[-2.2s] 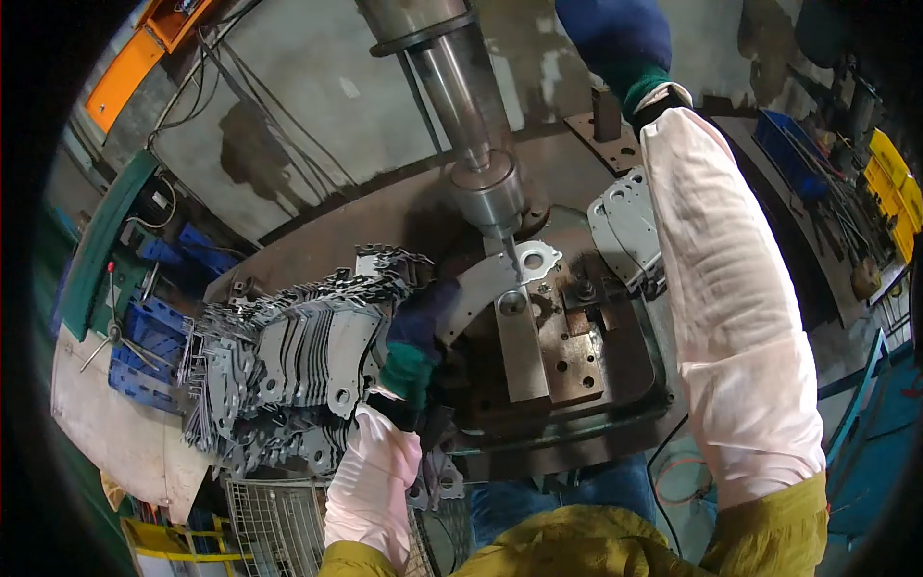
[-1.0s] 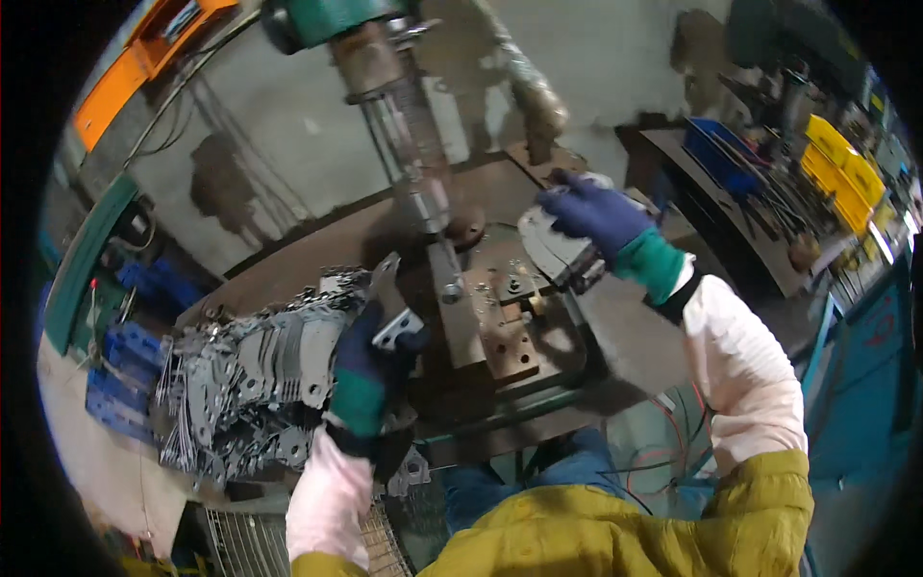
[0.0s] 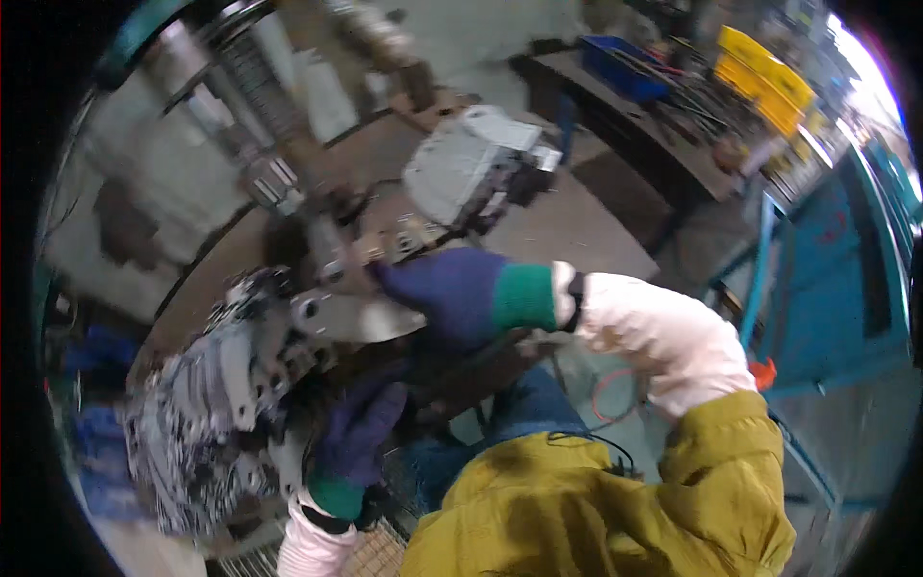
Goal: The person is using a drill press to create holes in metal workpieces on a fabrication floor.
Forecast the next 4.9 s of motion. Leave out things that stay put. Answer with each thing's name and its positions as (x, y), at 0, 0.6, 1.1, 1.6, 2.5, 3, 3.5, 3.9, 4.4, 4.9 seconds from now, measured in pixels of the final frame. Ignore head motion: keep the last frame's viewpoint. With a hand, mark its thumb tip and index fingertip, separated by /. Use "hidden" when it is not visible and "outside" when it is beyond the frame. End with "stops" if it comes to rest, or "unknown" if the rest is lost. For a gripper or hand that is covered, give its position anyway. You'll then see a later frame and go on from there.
curved metal bracket: (358, 319) (365, 286) (351, 263) (351, 268) (350, 270) (365, 253) (352, 267) (359, 272) (360, 268) (357, 263)
drill press feed lever: (382, 36) (382, 36) (382, 36) (384, 11) outside outside outside outside outside outside
left hand: (384, 419)/(377, 377) (325, 323)/(315, 279) (321, 300)/(313, 274) (319, 297)/(317, 283) (333, 299)/(308, 281) (337, 295)/(329, 274) (285, 271)/(291, 280) (330, 304)/(317, 278) (337, 310)/(321, 279) (334, 302)/(326, 285)
right hand: (419, 346)/(378, 263) (417, 285)/(382, 213) (365, 23)/(355, 1) (345, 12)/(350, 6) (372, 2)/outside unknown

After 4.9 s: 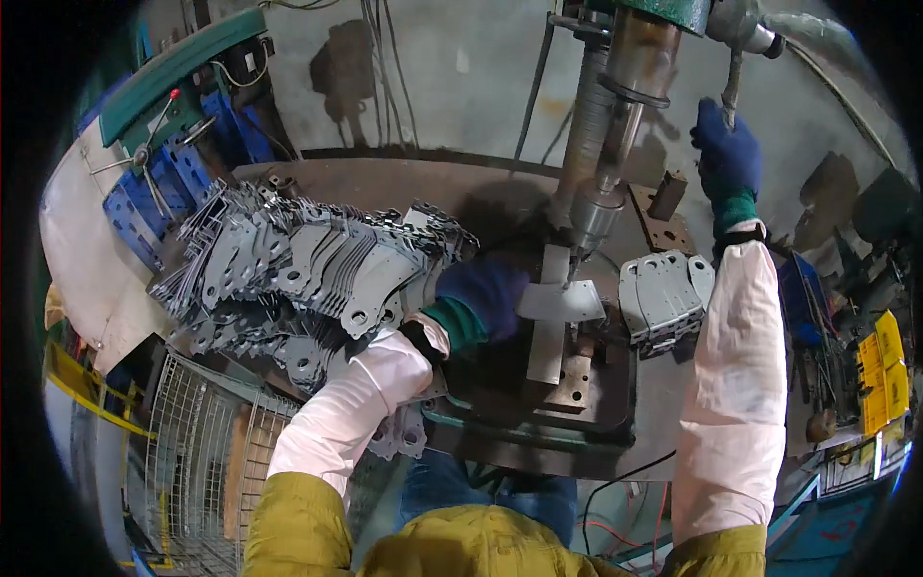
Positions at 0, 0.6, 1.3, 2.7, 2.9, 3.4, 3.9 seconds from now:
curved metal bracket: (551, 301) (520, 298) (525, 302) stops
drill press feed lever: (725, 133) (733, 153) (724, 136) (716, 138) (715, 137) (713, 135) (718, 126)
left hand: (508, 312)/(511, 293) (480, 299)/(495, 279) (482, 308)/(489, 284) (466, 316)/(491, 275) (466, 314)/(489, 274) (468, 316)/(492, 279) (475, 315)/(486, 282)
right hand: (700, 106)/(704, 122) (707, 126)/(705, 151) (705, 101)/(711, 117) (704, 92)/(704, 102) stops

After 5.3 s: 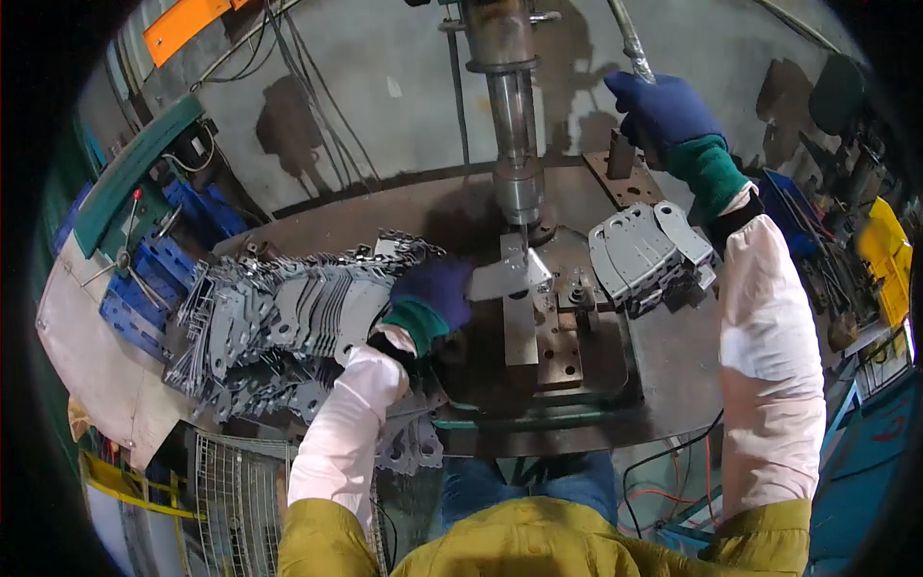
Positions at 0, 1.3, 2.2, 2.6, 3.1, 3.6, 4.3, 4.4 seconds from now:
drill press feed lever: (652, 98) (634, 77) stops
left hand: (461, 299)/(462, 278) (461, 287)/(470, 257) stops
right hand: (612, 87)/(617, 97) (604, 51)/(610, 62) (597, 45)/(607, 60) (601, 43)/(611, 57) (597, 41)/(606, 54) (597, 41)/(608, 55) (598, 51)/(612, 65) (598, 56)/(616, 68)

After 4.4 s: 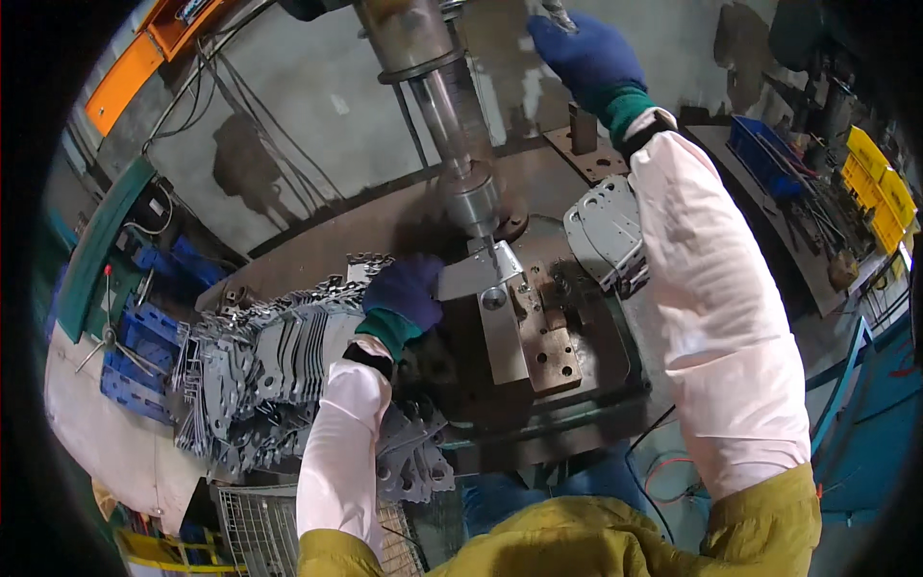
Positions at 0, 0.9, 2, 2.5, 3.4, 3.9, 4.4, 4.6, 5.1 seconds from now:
curved metal bracket: (469, 276) (452, 278) (450, 283) (453, 282) (451, 285) (451, 283) (453, 280) (449, 281) (459, 302)
left hand: (430, 303)/(432, 272) (416, 286)/(426, 266) (419, 297)/(421, 271) (422, 296)/(423, 271) (415, 299)/(422, 268) (419, 299)/(421, 271) (420, 301)/(423, 271) (420, 300)/(426, 273) (424, 307)/(432, 286)
right hand: (530, 27)/(553, 37) (537, 38)/(555, 58) (530, 17)/(544, 26) (530, 12)/(550, 26) (525, 12)/(541, 23) (523, 10)/(538, 19) (532, 18)/(551, 28) (533, 39)/(552, 51) (535, 39)/(561, 68)

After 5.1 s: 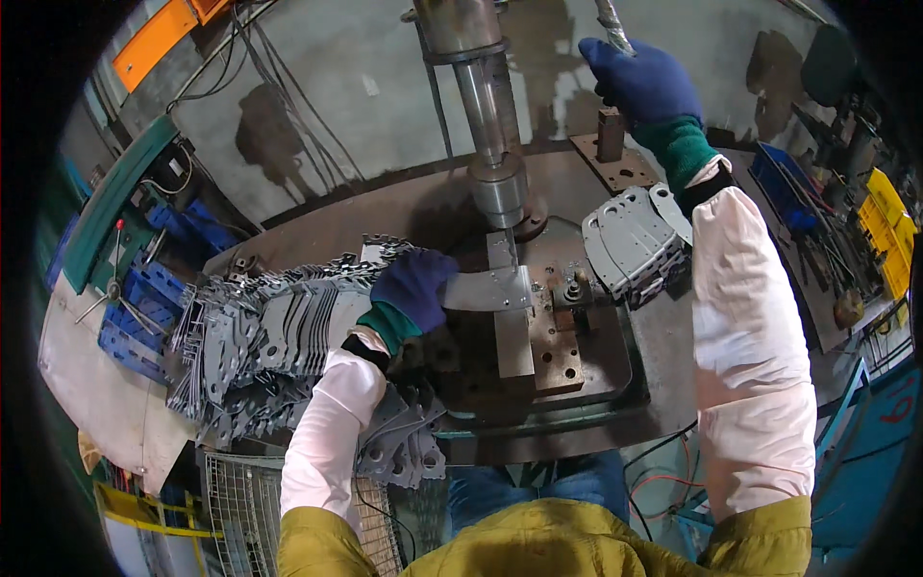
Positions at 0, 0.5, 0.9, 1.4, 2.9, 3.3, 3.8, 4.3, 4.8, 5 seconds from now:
curved metal bracket: (476, 291) (481, 294) (482, 290) (485, 294) (349, 304) (327, 441) (357, 448) (350, 432) stops
drill press feed lever: (629, 69) (611, 50) (611, 49) (613, 50) (669, 116) (660, 110) stops
left hand: (441, 293)/(451, 273) (444, 298)/(452, 273) (448, 293)/(452, 275) (450, 297)/(451, 283) (364, 371)/(383, 352) (351, 493)/(355, 465) (377, 500)/(380, 488) (375, 495)/(382, 480) (447, 503)/(461, 486) (476, 503)/(494, 488)
right hand: (583, 45)/(604, 76) (575, 29)/(599, 37) (576, 20)/(594, 31) (580, 20)/(595, 35) (661, 102)/(633, 88) (651, 273)/(628, 272) (665, 287)/(643, 287) (691, 279)/(677, 267) (645, 282)/(635, 232) (637, 265)/(621, 235)

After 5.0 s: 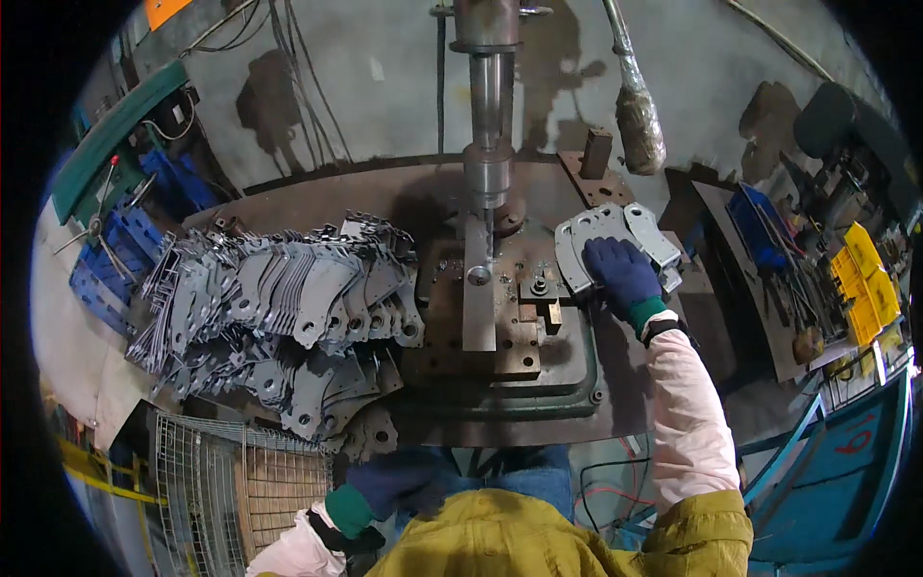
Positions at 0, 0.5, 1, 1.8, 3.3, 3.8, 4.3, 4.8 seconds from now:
curved metal bracket: (570, 257) (572, 291) (590, 253) (565, 388) (423, 393) (347, 392) (366, 399) (383, 405)
orange air blow gun: hidden hidden hidden (730, 544) (763, 416) (729, 419) (606, 453) (581, 376)
left hand: (426, 480)/(446, 468) (488, 477)/(502, 457) (495, 473)/(518, 450) (538, 437)/(552, 407) (406, 461)/(409, 434) (369, 450)/(356, 418) (346, 431)/(371, 425) (369, 443)/(375, 423)
right hand: (604, 274)/(592, 244) (617, 308)/(598, 278) (637, 283)/(624, 254) (675, 525)/(695, 523) (771, 437)/(762, 416) (711, 460)/(713, 432) (594, 496)/(600, 443) (574, 429)/(583, 425)

